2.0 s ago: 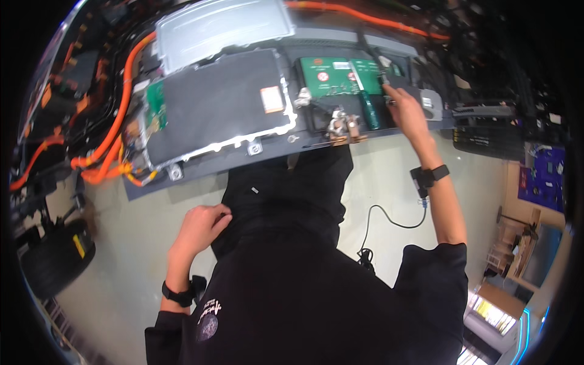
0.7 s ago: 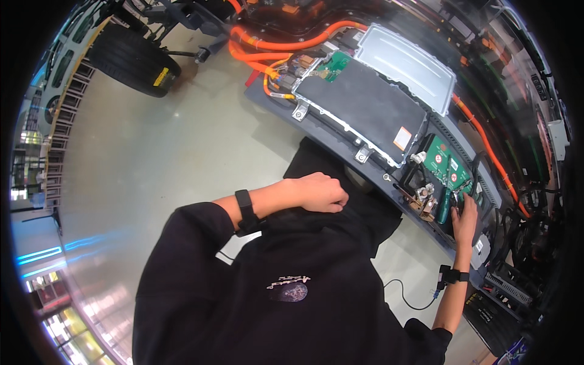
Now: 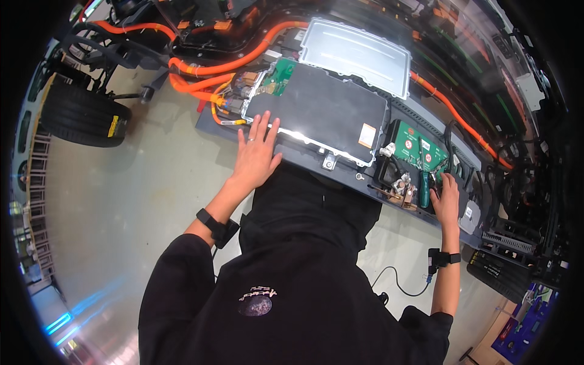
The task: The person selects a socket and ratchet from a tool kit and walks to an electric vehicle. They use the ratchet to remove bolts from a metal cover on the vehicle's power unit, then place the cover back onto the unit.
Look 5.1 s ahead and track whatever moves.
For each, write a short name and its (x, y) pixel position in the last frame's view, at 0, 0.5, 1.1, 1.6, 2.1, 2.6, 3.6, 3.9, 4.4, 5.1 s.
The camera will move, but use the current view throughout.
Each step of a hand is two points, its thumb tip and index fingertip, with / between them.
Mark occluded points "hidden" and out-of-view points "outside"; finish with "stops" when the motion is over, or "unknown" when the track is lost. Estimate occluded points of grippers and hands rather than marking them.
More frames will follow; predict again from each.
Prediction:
silver metal cover: (356, 57) (356, 57) (346, 54) (352, 19) (296, 136) (300, 113) (296, 97) (293, 94) (285, 94) (295, 104)
left hand: (278, 154)/(276, 120) (286, 156)/(294, 142) (257, 138)/(262, 122) (249, 132)/(252, 120) (229, 137)/(248, 128) (234, 133)/(247, 114) (259, 144)/(247, 113) (263, 139)/(251, 111) (256, 141)/(241, 115) (231, 155)/(218, 141)
right hand: (434, 192)/(443, 173) (438, 162)/(441, 144) (400, 84)/(400, 89) (434, 52)/(432, 54) (407, 154)/(417, 136) (395, 151)/(397, 142) (393, 158)/(400, 150) (395, 158)/(402, 150) (393, 161)/(400, 152) (380, 163)/(386, 141)

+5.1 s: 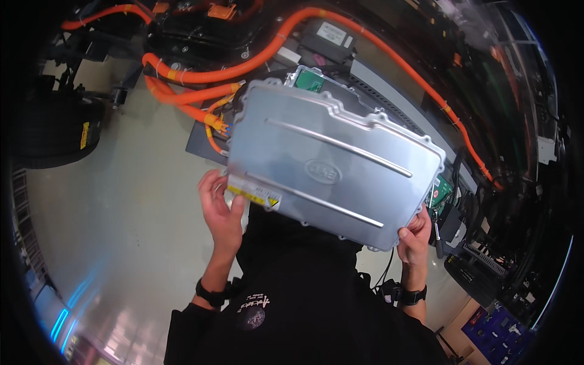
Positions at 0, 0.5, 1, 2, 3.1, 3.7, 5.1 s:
silver metal cover: (330, 164) (304, 171) (306, 208) (352, 157) (346, 141) (355, 160) (355, 178)
left hand: (238, 196)/(220, 177) (235, 215)/(248, 187) (289, 193)/(294, 171) (267, 191)/(259, 159) (262, 166)/(257, 146) (272, 207)/(266, 169) (227, 147)/(283, 140)
right hand: (401, 229)/(408, 193) (357, 259)/(364, 219) (427, 223)/(443, 184) (425, 187)/(418, 175) (424, 171)/(418, 163) (432, 191)/(427, 174) (427, 182)/(423, 172)

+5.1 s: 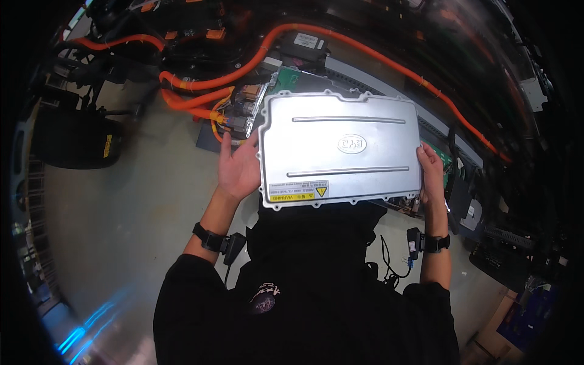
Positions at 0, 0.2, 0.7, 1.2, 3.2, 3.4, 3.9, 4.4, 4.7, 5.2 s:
silver metal cover: (341, 148) (337, 139) (329, 127) (331, 121) (326, 126) (324, 124) (312, 141) (326, 125) stops
left hand: (227, 129)/(272, 123) (255, 139)/(257, 121) (272, 133)/(263, 112) (282, 134)/(269, 108) (273, 140)/(259, 114) (266, 133)/(254, 109) (244, 147)/(239, 124) (240, 163)/(237, 142) (240, 165)/(237, 145) (248, 154)/(243, 136)
right hand: (418, 147)/(413, 141) (413, 152)/(411, 146) (401, 158)/(407, 148) (400, 154)/(408, 142) (366, 158)/(398, 140) (359, 156)/(393, 138) (408, 123)/(406, 109) (396, 119)/(390, 110) stops

